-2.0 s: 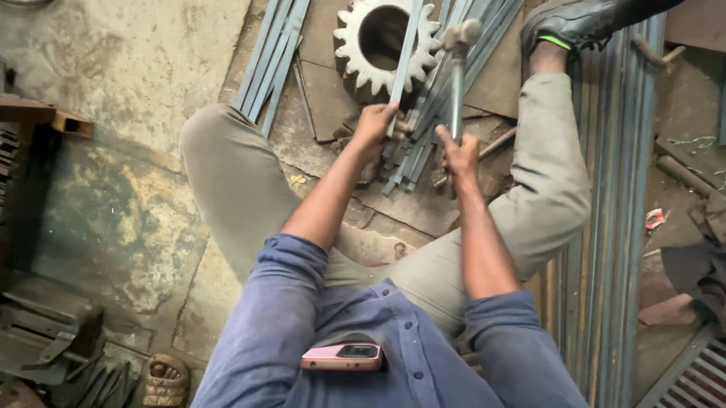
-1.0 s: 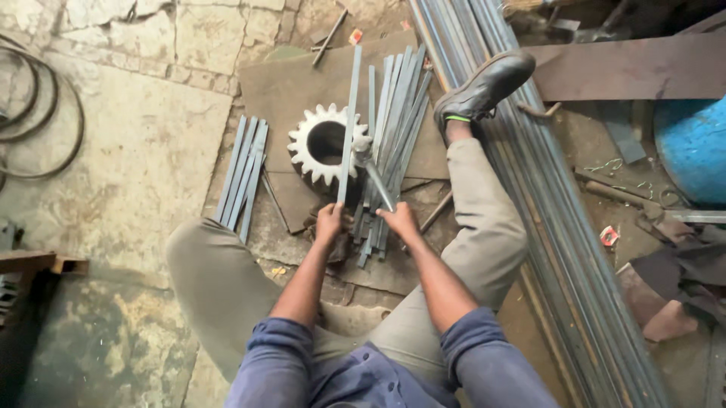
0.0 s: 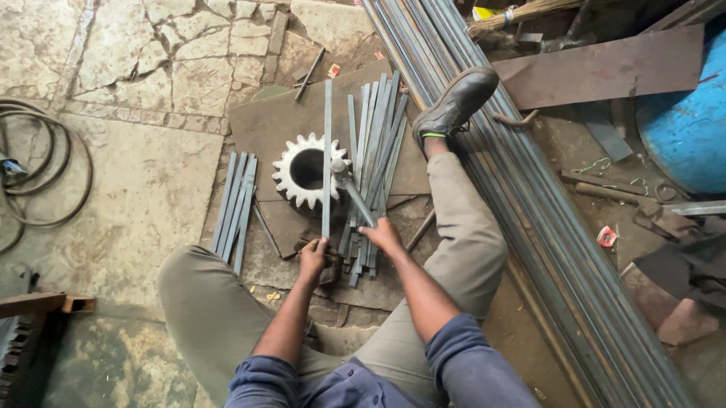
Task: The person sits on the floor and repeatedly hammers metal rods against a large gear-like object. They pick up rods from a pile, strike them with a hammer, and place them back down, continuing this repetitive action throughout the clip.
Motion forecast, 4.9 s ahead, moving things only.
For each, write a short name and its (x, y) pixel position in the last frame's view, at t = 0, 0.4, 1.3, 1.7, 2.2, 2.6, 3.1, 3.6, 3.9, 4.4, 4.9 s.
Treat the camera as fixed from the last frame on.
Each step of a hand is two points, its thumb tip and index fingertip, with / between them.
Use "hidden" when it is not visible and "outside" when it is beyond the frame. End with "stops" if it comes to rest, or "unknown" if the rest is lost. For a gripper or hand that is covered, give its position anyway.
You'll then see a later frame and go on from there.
hammer with metal handle: (356, 198) (353, 198) (352, 199) (351, 199) (353, 202) (360, 206) (364, 204) (364, 203) (365, 201) (361, 204) (376, 218)
flat grey metal strip: (327, 162) (323, 163) (322, 163) (321, 165) (322, 167) (325, 176) (331, 176) (330, 176) (330, 172) (326, 151) (340, 128)
left hand: (325, 236)/(331, 243) (327, 237)/(332, 244) (327, 238)/(333, 245) (330, 238)/(336, 245) (333, 236)/(337, 235) (328, 240)/(331, 238) (333, 244)/(338, 242) (339, 250)/(341, 242) (333, 238)/(339, 237) (323, 182)/(334, 191) (331, 135)/(345, 138)
right hand: (359, 230)/(372, 232) (358, 229)/(369, 231) (356, 230)/(368, 234) (355, 231)/(369, 236) (357, 231)/(364, 212) (363, 229)/(366, 216) (370, 230)/(372, 217) (367, 232)/(370, 224) (367, 235)/(375, 225) (365, 238)/(368, 234) (367, 239)/(373, 238)

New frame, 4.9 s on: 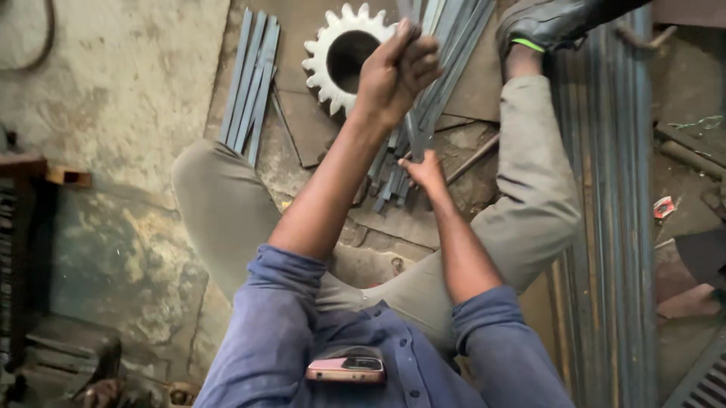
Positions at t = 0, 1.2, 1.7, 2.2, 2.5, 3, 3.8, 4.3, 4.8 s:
hammer with metal handle: (415, 138) (414, 120) (411, 119) (450, 97) (422, 102) (453, 110) (455, 164) (454, 161) (456, 168)
flat grey metal strip: (408, 16) (379, 37) (379, 40) (394, 52) (394, 53) (395, 108) (417, 79) stops
left hand: (400, 29)/(417, 36) (377, 110)/(384, 118) (368, 131)/(365, 141) (393, 96)/(348, 129) (394, 96)/(351, 124) (395, 181)/(392, 179) (451, 69)/outside (324, 21)/(363, 19) (300, 132)/(272, 134)
right hand: (401, 161)/(408, 161) (403, 160)/(405, 154) (406, 161)/(407, 156) (424, 137)/(433, 138) (420, 142)/(429, 134) (428, 139)/(433, 139) (431, 144)/(433, 151) (436, 140)/(435, 151) (440, 148)/(437, 159)

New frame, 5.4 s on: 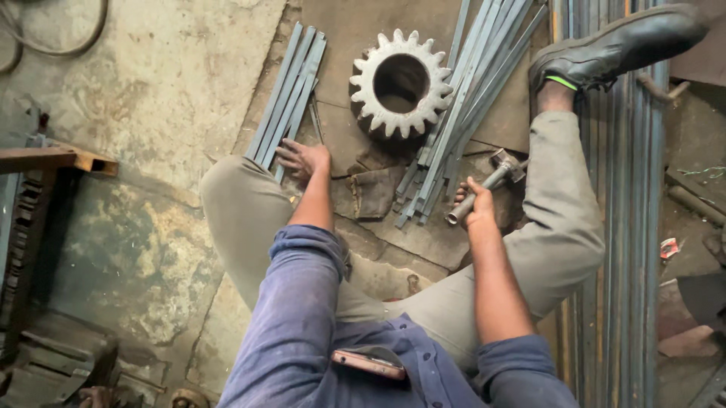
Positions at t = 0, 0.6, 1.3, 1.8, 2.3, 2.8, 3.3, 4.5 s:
hammer with metal handle: (485, 187) (478, 188) (481, 188) (482, 183) (478, 183) (481, 177) (478, 183) (482, 149)
flat grey metal strip: (299, 111) (328, 104) (335, 117) (370, 84) (385, 91) (409, 52) (428, 51) (404, 105)
left hand: (315, 147)/(282, 141) (318, 144)/(313, 144) (355, 139)/(358, 147) (377, 162)/(374, 160) (377, 168)/(365, 162) (408, 96)/(417, 100) (417, 49)/(441, 53) (397, 150)/(400, 160)
right hand: (469, 174)/(463, 182) (461, 169)/(458, 178) (465, 165)/(465, 174) (465, 163)/(465, 173) (463, 162)/(463, 171) (465, 158)/(462, 169) (460, 170)/(456, 179) (443, 177)/(453, 172)

